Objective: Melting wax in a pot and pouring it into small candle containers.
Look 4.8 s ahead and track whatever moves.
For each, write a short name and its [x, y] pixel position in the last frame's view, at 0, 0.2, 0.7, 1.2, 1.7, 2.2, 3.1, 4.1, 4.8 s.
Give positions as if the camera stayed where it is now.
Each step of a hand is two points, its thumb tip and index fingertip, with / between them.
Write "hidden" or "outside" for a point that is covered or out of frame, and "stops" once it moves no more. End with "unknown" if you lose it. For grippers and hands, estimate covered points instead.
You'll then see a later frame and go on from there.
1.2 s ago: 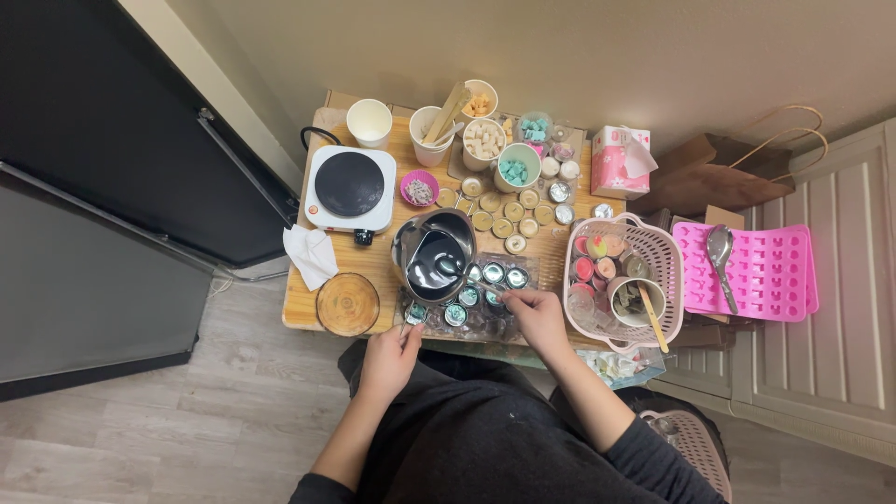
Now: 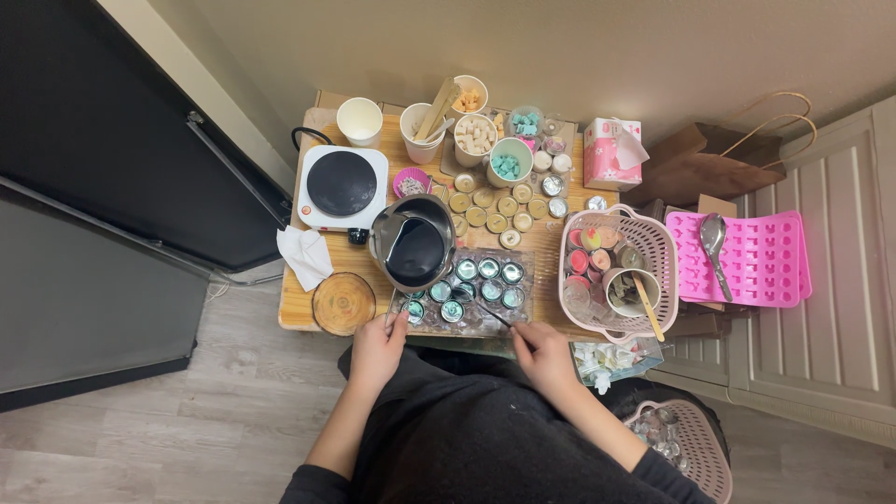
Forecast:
steel melting pot with handle: [414, 242] [414, 242] [419, 241] [448, 249] [459, 250] [454, 249] [446, 244] [472, 253] [484, 254]
small thin metal spoon: [489, 311] [490, 311] [501, 292] [495, 266] [495, 285] [504, 292] [523, 304] [516, 277] [517, 298]
left hand: [406, 312]/[399, 335] [406, 313]/[396, 335] [407, 312]/[398, 333] [431, 317]/[419, 335] [438, 319]/[429, 330] [436, 318]/[425, 331] [427, 312]/[419, 327] [449, 319]/[436, 333] [454, 320]/[441, 333]
right hand: [515, 334]/[513, 327] [513, 337]/[512, 326] [527, 319]/[527, 315] [523, 291]/[523, 287] [524, 301]/[515, 305] [539, 312]/[528, 316] [544, 336]/[545, 328] [540, 300]/[540, 298] [547, 321]/[536, 322]

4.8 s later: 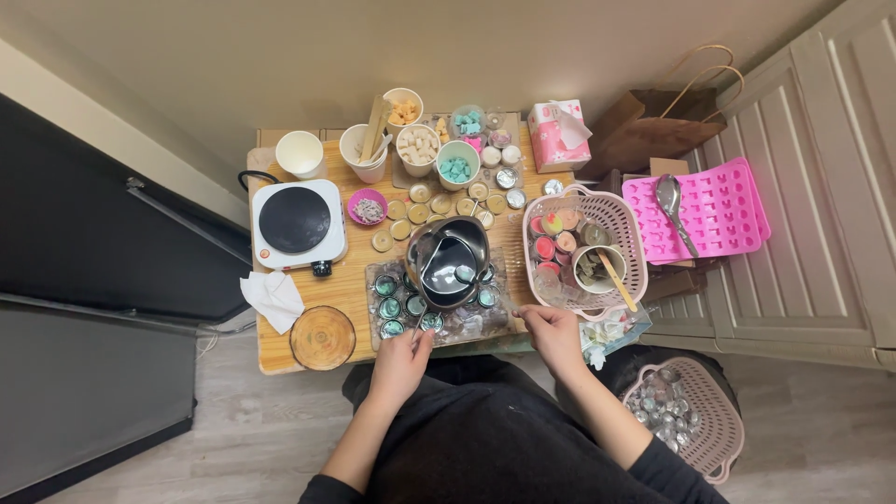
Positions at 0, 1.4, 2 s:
steel melting pot with handle: [448, 260] [419, 251] [388, 255]
small thin metal spoon: [491, 295] [515, 305] [442, 273]
left hand: [432, 332]/[423, 347] [409, 322]/[401, 339] [377, 331]/[372, 344]
right hand: [524, 312]/[514, 315] [540, 336]/[540, 327] [472, 296]/[472, 291]

